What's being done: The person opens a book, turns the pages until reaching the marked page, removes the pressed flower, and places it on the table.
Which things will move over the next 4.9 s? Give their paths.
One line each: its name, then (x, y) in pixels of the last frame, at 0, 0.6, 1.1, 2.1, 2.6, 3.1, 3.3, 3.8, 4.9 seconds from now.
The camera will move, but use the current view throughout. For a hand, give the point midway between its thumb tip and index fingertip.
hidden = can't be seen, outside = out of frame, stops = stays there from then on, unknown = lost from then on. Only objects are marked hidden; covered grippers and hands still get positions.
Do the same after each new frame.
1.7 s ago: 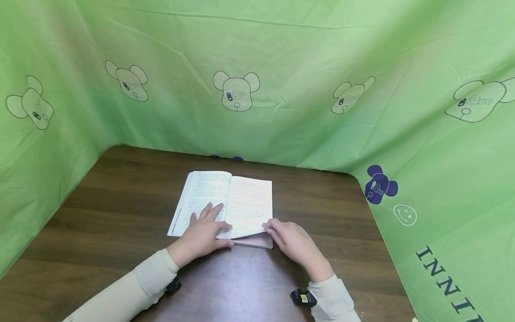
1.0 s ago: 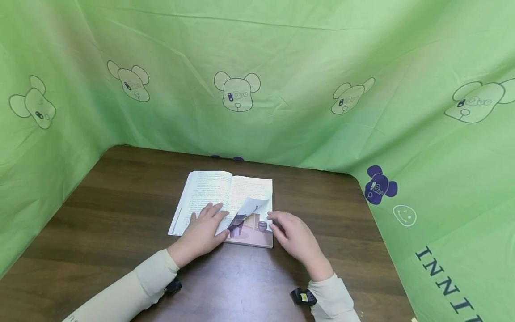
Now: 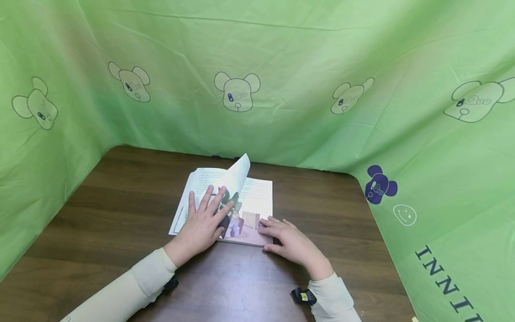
left hand: (241, 215) (239, 224) (237, 224) (242, 230) (244, 232) (243, 229) (242, 226) (240, 212) (234, 220)

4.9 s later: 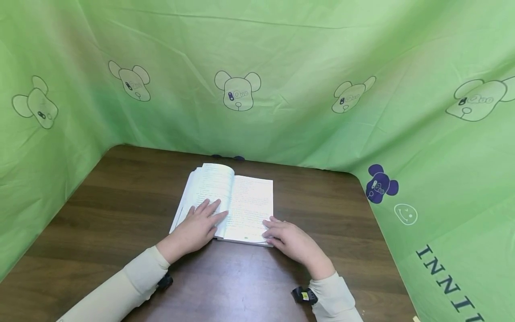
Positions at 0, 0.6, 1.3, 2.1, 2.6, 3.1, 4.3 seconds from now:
left hand: (235, 220) (237, 224) (246, 229) (246, 228) (243, 219) (235, 206) (233, 220)
right hand: (280, 239) (282, 241) (281, 231) (281, 225) (278, 231) (278, 238) (279, 238)

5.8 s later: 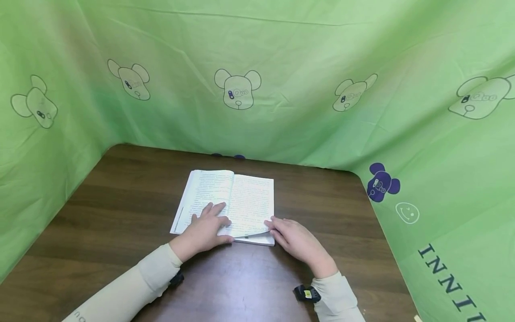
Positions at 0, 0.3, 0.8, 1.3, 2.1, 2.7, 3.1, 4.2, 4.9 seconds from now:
left hand: (245, 232) (245, 233) (244, 229) (240, 209) (243, 210) (240, 221) (235, 221) (240, 226) (245, 233)
right hand: (283, 231) (282, 226) (287, 217) (279, 235) (278, 238) (278, 238) (278, 238) (281, 230) (281, 224)

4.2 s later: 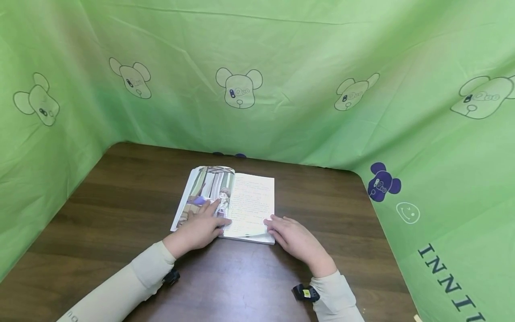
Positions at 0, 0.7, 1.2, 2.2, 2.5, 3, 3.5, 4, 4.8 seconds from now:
left hand: (241, 224) (245, 231) (243, 221) (239, 203) (238, 207) (235, 211) (231, 218) (225, 221) (225, 224)

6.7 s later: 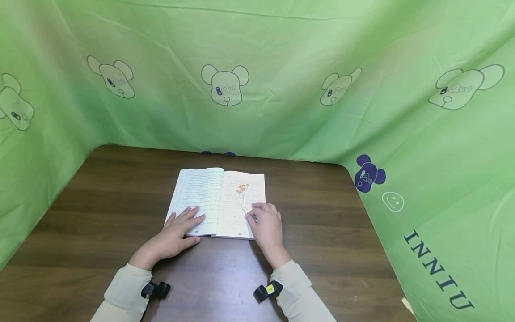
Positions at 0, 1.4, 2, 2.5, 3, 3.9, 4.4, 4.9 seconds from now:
pressed orange flower: (242, 197) (247, 191) (266, 183) (289, 183) (296, 187) (294, 192) stops
right hand: (261, 216) (272, 208) (290, 200) (311, 198) (320, 201) (317, 208) stops

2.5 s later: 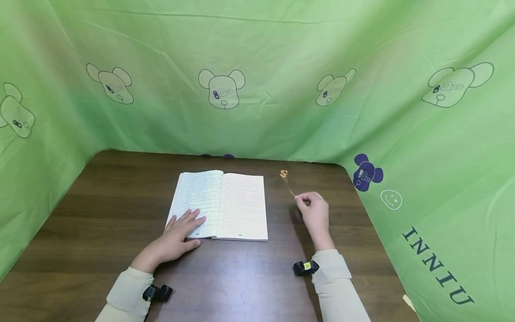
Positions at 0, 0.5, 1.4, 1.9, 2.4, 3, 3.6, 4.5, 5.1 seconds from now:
pressed orange flower: (287, 183) (295, 187) (293, 192) stops
right hand: (310, 198) (319, 201) (316, 208) (315, 208) (315, 207) (318, 203) (308, 201) (278, 222) (272, 231)

